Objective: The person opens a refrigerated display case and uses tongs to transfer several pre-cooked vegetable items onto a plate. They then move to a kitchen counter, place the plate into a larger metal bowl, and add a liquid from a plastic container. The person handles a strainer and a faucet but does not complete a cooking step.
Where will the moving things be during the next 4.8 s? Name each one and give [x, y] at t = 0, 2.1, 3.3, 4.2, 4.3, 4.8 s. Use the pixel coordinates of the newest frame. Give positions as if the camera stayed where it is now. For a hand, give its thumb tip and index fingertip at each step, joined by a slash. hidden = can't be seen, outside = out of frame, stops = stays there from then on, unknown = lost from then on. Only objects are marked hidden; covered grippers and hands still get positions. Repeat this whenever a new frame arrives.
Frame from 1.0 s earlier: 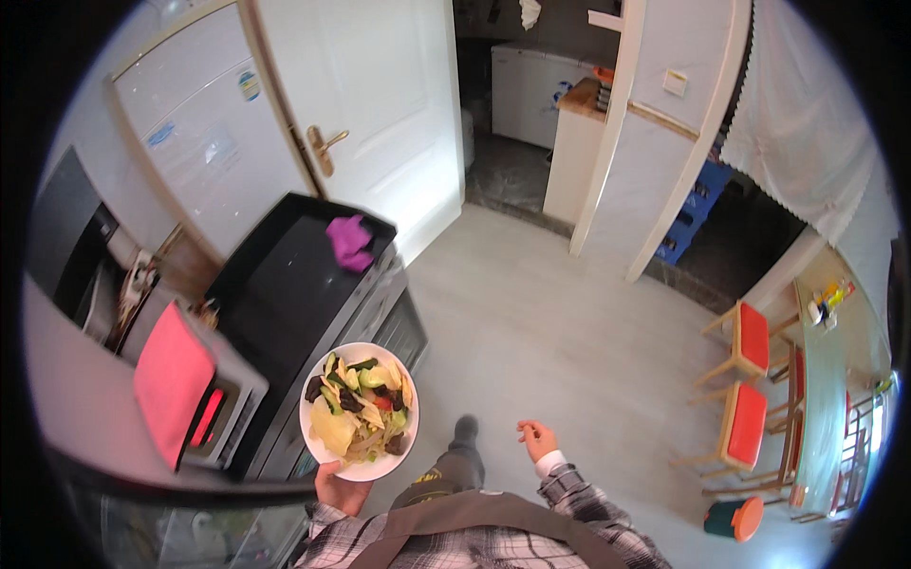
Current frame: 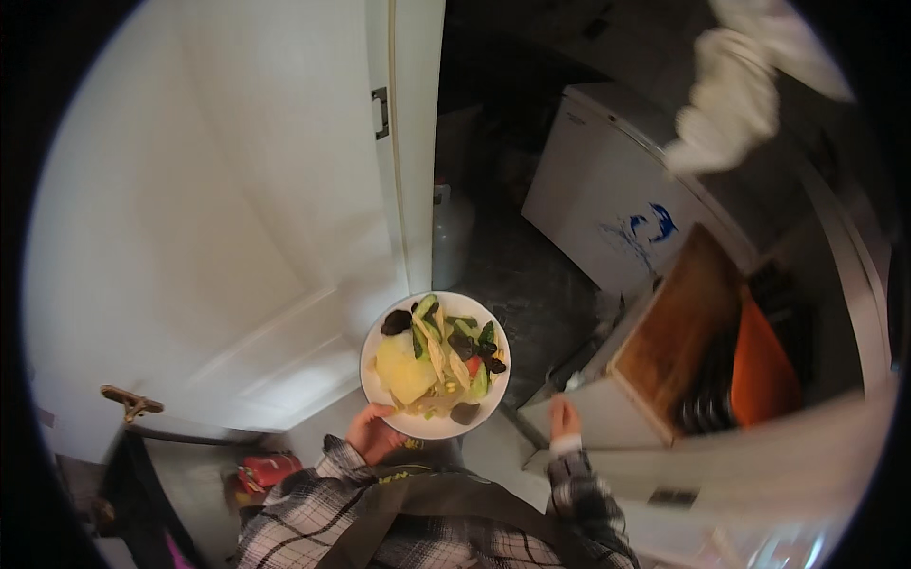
white plate with teal rim: [436, 366] [546, 485] [495, 404] [419, 403] [411, 393] [359, 390]
mixed vegetables: [436, 360] [546, 489] [492, 402] [414, 402] [406, 393] [356, 390]
left hand: [389, 408]/[410, 393] [582, 466]/[556, 478] [539, 463]/[505, 438] [472, 454]/[439, 436] [462, 439]/[427, 426] [401, 403]/[379, 414]
right hand: [558, 409]/[553, 406] [182, 508]/[171, 524] [644, 309]/[635, 313] [548, 268]/[541, 270] [529, 252]/[522, 255] [435, 233]/[435, 238]

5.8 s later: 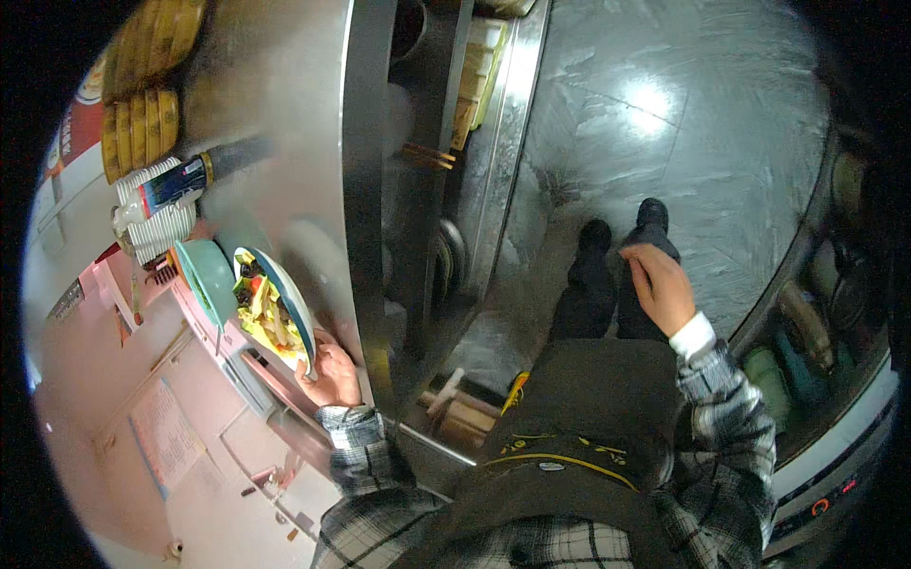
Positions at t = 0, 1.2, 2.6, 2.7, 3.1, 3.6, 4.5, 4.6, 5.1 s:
large steel basin: [451, 259] [451, 259] [462, 231] [467, 215] [503, 187] [548, 155] [556, 164] [554, 164] [548, 158]
green plastic colander: hidden [436, 258] [436, 258] [436, 258] [436, 258] [442, 238] [504, 185] [503, 180] [499, 187]
steel mixing bowl: hidden hidden hidden hidden [448, 263] [469, 238] [518, 183] [523, 169] [530, 161]
left hand: [299, 363]/[299, 332] [391, 419]/[373, 427] [477, 274]/[481, 274] [476, 261]/[480, 262] [494, 255]/[484, 243] [433, 258]/[442, 254] [499, 227]/[495, 213] [500, 219]/[495, 207] [493, 223]/[474, 212]
right hand: [637, 266]/[630, 255] [494, 200]/[491, 199] [464, 170]/[456, 180] [470, 155]/[464, 172] [551, 159]/[555, 150] [607, 146]/[609, 143] [585, 151]/[584, 150] [579, 150]/[577, 150] [575, 138]/[574, 145]

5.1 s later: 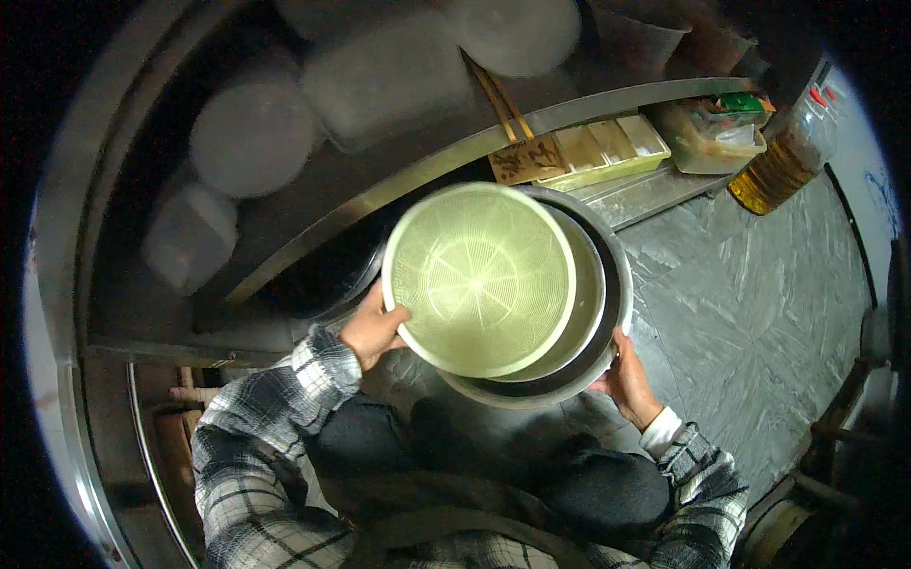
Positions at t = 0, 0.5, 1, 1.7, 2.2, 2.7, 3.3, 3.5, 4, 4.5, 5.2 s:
large steel basin: [555, 320] [491, 292] [513, 295] [488, 323] [455, 323] [366, 312] [334, 266] hidden hidden hidden hidden
green plastic colander: [478, 280] [583, 307] [603, 312] [564, 310] [505, 311] [361, 286] [307, 268] hidden hidden hidden hidden
steel mixing bowl: [541, 299] [489, 278] [486, 301] [253, 371] [236, 369] [224, 371] [254, 363] [294, 334] [348, 338] hidden hidden
pair of long wooden chopsticks: [497, 97] [497, 97] [497, 97] [497, 97] [497, 97] [497, 97] [497, 97] [497, 97] [632, 51] hidden hidden
left hand: [411, 314]/[406, 277] [482, 319]/[495, 276] [436, 285]/[440, 278] [216, 438]/[212, 415] [207, 435]/[211, 421] [202, 434]/[211, 420] [206, 423]/[213, 397] [223, 397]/[233, 367] [254, 397]/[263, 365] unknown
right hand: [617, 330]/[594, 337] [612, 342]/[609, 336] [615, 351]/[605, 347] [626, 331]/[623, 316] [601, 333]/[595, 313] [452, 243]/[463, 228] [509, 221]/[510, 197] [555, 144]/[538, 98] [774, 302]/[794, 283] unknown

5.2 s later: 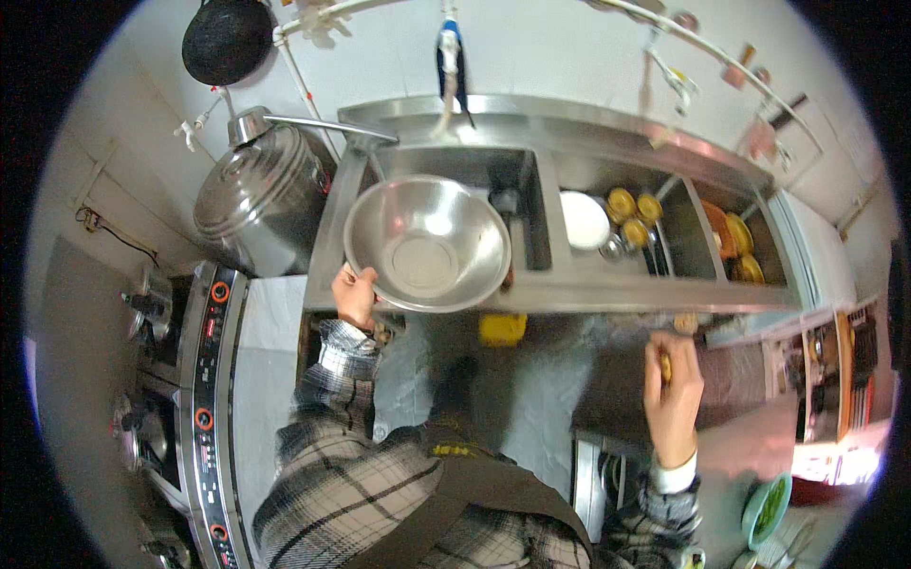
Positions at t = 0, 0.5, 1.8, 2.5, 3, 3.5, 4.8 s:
white plate with teal rim: [696, 560] [696, 560] [696, 560] [696, 560] [696, 560] [696, 560] [722, 439]
mixed vegetables: [677, 568] [677, 568] [677, 568] [677, 568] [677, 568] [677, 568] [713, 424]
steel mixing bowl: [427, 245] [407, 158] [421, 158] [394, 125] [392, 198] [568, 222] [711, 526]
pair of long wooden chopsticks: [666, 370] [462, 35] [458, 47] [463, 54] [613, 277] [659, 422] [663, 547]
white faucet handle: [451, 46] [475, 69] [492, 98] [487, 101] [409, 88] [409, 88] hidden
left hand: [372, 271]/[372, 267] [378, 187]/[366, 193] [383, 189]/[375, 193] [374, 175]/[371, 177] [350, 207]/[344, 196] [515, 241]/[512, 244] [665, 401]/[667, 394]
right hand: [654, 355]/[659, 341] [448, 35]/[452, 27] [448, 55]/[450, 46] [456, 63]/[464, 48] [579, 244]/[582, 235] [655, 414]/[658, 413] [684, 548]/[683, 546]

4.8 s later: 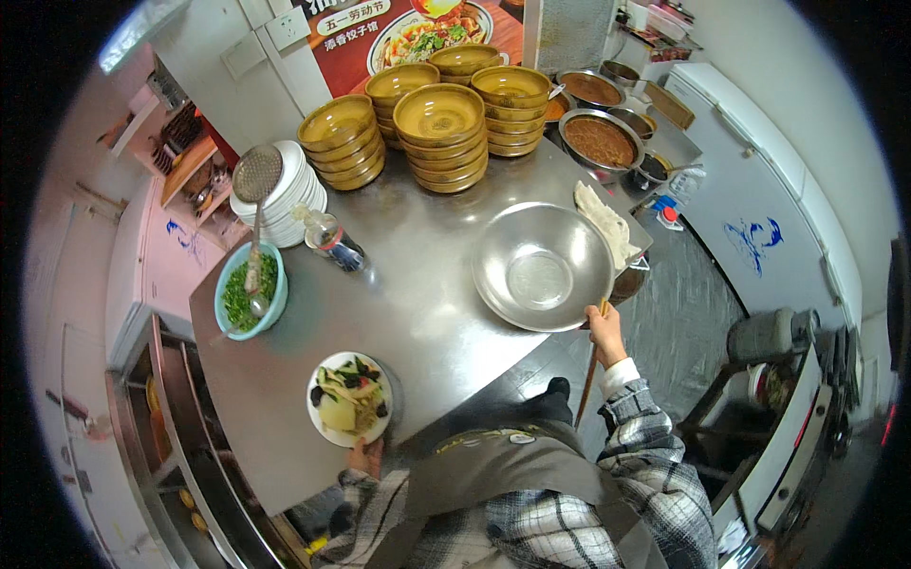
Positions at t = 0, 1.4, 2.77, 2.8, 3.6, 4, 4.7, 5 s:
white plate with teal rim: [350, 400] [385, 466] [480, 394] [500, 376] [503, 269] [416, 340] [439, 319] [439, 319]
mixed vegetables: [349, 397] [386, 454] [510, 370] [518, 362] [557, 256] [557, 256] [551, 253] [532, 256]
steel mixing bowl: [542, 267] [414, 222] [498, 362] [507, 354] [562, 253] [562, 253] [560, 252] [538, 250]
pair of long wooden chopsticks: [591, 370] hidden [569, 337] [579, 331] [686, 287] [646, 231] [621, 234] [590, 229]
left hand: [367, 440]/[361, 432] [421, 463]/[416, 460] [393, 401]/[377, 383] [407, 387]/[393, 369] [449, 318]/[452, 318] [421, 382]/[418, 384] [531, 325]/[536, 327] [526, 317]/[534, 317]
right hand: [591, 308]/[588, 308] [420, 180]/[413, 169] [557, 343]/[555, 339] [567, 335]/[565, 331] [676, 232]/[666, 245] [691, 209]/[673, 218] [632, 222]/[626, 228] [610, 237]/[599, 227]

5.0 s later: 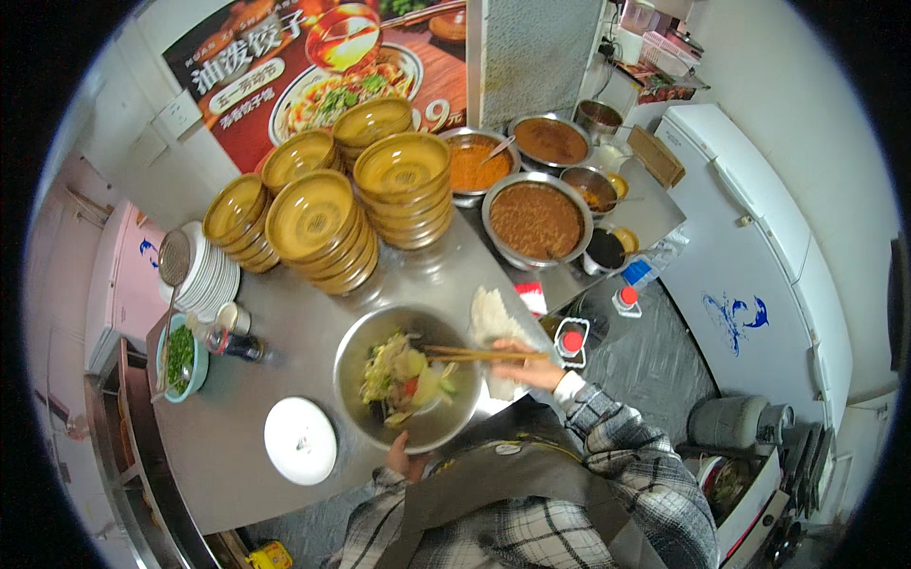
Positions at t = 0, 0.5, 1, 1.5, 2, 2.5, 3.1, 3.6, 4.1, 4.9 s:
mixed vegetables: [404, 380] [399, 375] [392, 366] [406, 369] [524, 306] [709, 475] [743, 436] [746, 372] [711, 308] [661, 217]
steel mixing bowl: [407, 378] [398, 375] [386, 356] [405, 356] [536, 308] [713, 476] [750, 435] [753, 371] [718, 301] [667, 213]
pair of long wooden chopsticks: [481, 353] [452, 365] [424, 359] [437, 357] [543, 345] [689, 492] [730, 465] [731, 419] [730, 338] [692, 231]
white paper order slip: hidden outside outside [550, 227] [634, 528] outside outside outside hidden hidden
left hand: [404, 432]/[418, 428] [405, 436]/[433, 425] [409, 410]/[434, 399] [399, 364]/[422, 367] [520, 352]/[521, 369] [668, 493]/[669, 499] [712, 469]/[712, 473] [710, 397]/[704, 409] [694, 346]/[689, 347] [668, 253]/[667, 256]
right hand: [503, 368]/[498, 348] [545, 16]/[535, 20] outside [541, 226]/[530, 218] [629, 521]/[635, 516] outside outside [694, 561]/[703, 560] [777, 390]/[775, 384] [658, 175]/[654, 181]

